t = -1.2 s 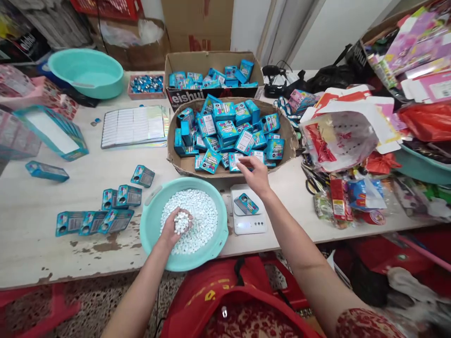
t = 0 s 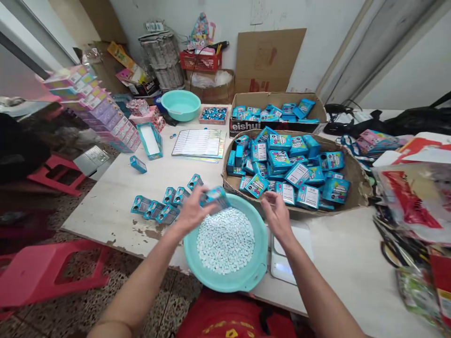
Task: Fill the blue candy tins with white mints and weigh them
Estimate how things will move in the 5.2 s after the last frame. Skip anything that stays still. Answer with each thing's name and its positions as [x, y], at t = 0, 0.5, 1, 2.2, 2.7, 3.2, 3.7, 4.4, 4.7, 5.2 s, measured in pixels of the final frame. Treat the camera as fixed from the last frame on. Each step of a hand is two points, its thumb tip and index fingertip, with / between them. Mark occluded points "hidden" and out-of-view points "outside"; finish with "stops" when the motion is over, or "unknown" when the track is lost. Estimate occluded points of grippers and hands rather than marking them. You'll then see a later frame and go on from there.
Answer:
blue candy tin: [216, 199] [170, 182] [175, 183] stops
blue candy tin: [256, 186] [254, 185] [258, 179] [277, 248] [229, 252] [232, 244] [236, 243] [239, 239] [240, 239] [251, 234]
left hand: [216, 203]/[211, 190] [170, 180]/[165, 177] [213, 210]/[215, 207] [247, 262]/[245, 259] unknown
right hand: [261, 200]/[265, 194] [251, 177]/[265, 175] [257, 176]/[264, 175] [284, 244]/[282, 236] [229, 276]/[234, 234] [235, 255]/[233, 235] [233, 248]/[232, 235] [234, 244]/[235, 232] [235, 243]/[236, 232] [249, 240]/[254, 229]

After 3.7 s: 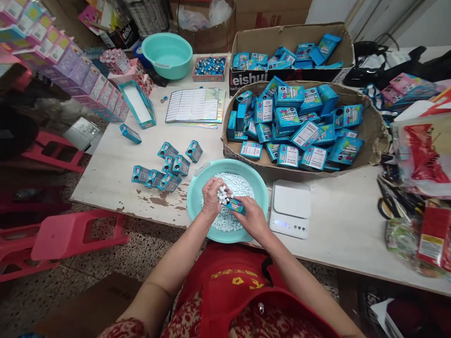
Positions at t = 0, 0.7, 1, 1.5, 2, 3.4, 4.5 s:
blue candy tin: [235, 205] [238, 200] [239, 200] [250, 195] [249, 197] [239, 200] [247, 207]
left hand: [221, 179]/[220, 185] [227, 173]/[227, 181] [232, 175]/[233, 179] [245, 208]/[244, 203] [223, 214]/[222, 213] [225, 171]/[226, 177] [241, 179]/[241, 186]
right hand: [232, 209]/[231, 198] [233, 205]/[234, 194] [234, 204]/[234, 194] [248, 200]/[253, 190] [245, 200]/[250, 191] [233, 203]/[236, 192] [240, 208]/[243, 196]

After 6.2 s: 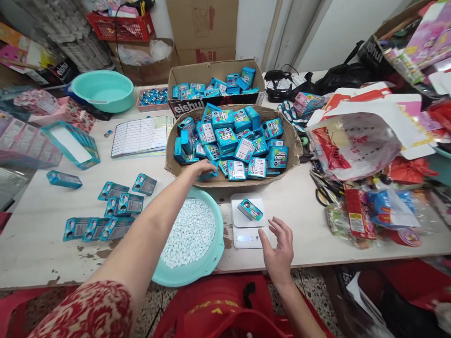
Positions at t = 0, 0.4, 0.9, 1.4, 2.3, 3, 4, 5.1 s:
blue candy tin: [209, 171] [210, 211] [192, 246] [199, 240] [185, 241] [186, 243] [199, 231] [191, 244]
handful of white mints: hidden hidden hidden hidden [168, 236] [170, 239] hidden [166, 245]
left hand: [219, 173]/[212, 166] [215, 232]/[217, 198] [180, 223]/[177, 211] unknown
right hand: [263, 231]/[268, 221] [218, 220]/[217, 206] [191, 254]/[198, 239] [196, 248]/[204, 233] [182, 246]/[186, 235] [184, 246]/[187, 235] [194, 236]/[202, 225] [189, 247]/[192, 237]

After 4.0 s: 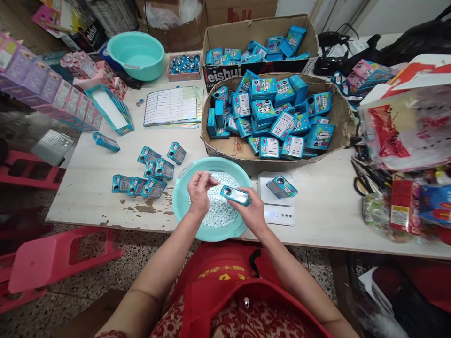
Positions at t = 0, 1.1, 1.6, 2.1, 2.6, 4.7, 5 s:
blue candy tin: [281, 188] [281, 188] [281, 188] [281, 188] [281, 188] hidden [141, 206]
blue candy tin: [235, 195] [223, 204] [226, 203] [228, 198] [228, 200] [280, 191] [161, 189]
handful of white mints: hidden [204, 203] [210, 196] [213, 194] hidden hidden hidden
left hand: [209, 173]/[213, 177] [207, 190]/[206, 192] [205, 177]/[206, 186] [209, 172]/[212, 182] [210, 171]/[215, 180] unknown
right hand: [229, 200]/[236, 191] [222, 209]/[224, 201] [222, 208]/[224, 200] [223, 205]/[228, 198] [224, 205]/[228, 196] [280, 187]/[288, 184] [312, 196]/[315, 192]

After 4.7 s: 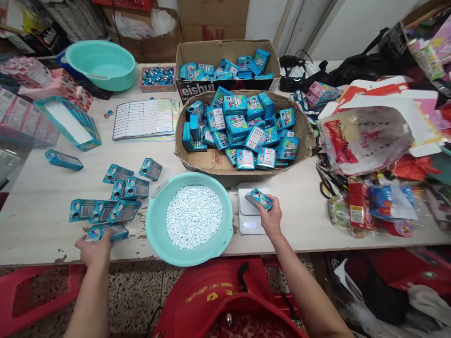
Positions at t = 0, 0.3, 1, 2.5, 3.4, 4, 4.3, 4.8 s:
blue candy tin: [259, 200] [135, 212] stops
blue candy tin: [255, 138] [255, 138] [255, 138] [247, 158] [218, 214] [210, 208] [199, 228] [207, 219]
handful of white mints: hidden hidden hidden hidden hidden [191, 235] [188, 223] [172, 224]
right hand: [256, 200]/[264, 195] [286, 206]/[289, 201] [290, 214]/[287, 211] [233, 165]/[237, 158] [222, 212]/[213, 206] [210, 224]/[212, 199] [202, 242]/[200, 220] [204, 225]/[209, 213]

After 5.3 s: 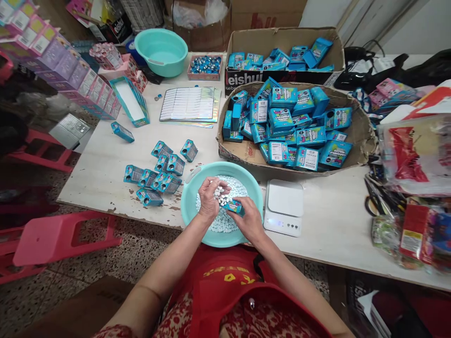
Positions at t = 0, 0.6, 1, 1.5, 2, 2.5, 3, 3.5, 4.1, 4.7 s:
blue candy tin: [232, 206] [233, 204] [234, 202] [250, 197] [243, 198] [229, 207] [231, 205] [232, 202] [237, 206] [240, 207]
left hand: [220, 179]/[220, 184] [223, 179]/[227, 189] [217, 174]/[222, 187] [246, 216]/[244, 209] [222, 214]/[219, 213] [214, 181]/[214, 186] [218, 176]/[219, 183] [218, 173]/[220, 173] [225, 177]/[228, 177] [230, 225]/[227, 217]
right hand: [228, 209]/[230, 200] [229, 207]/[232, 198] [232, 207]/[236, 198] [246, 200]/[254, 193] [241, 201]/[247, 194] [226, 211]/[229, 202] [227, 207]/[231, 198] [228, 204]/[231, 196] [232, 206]/[236, 198] [238, 209]/[243, 201]

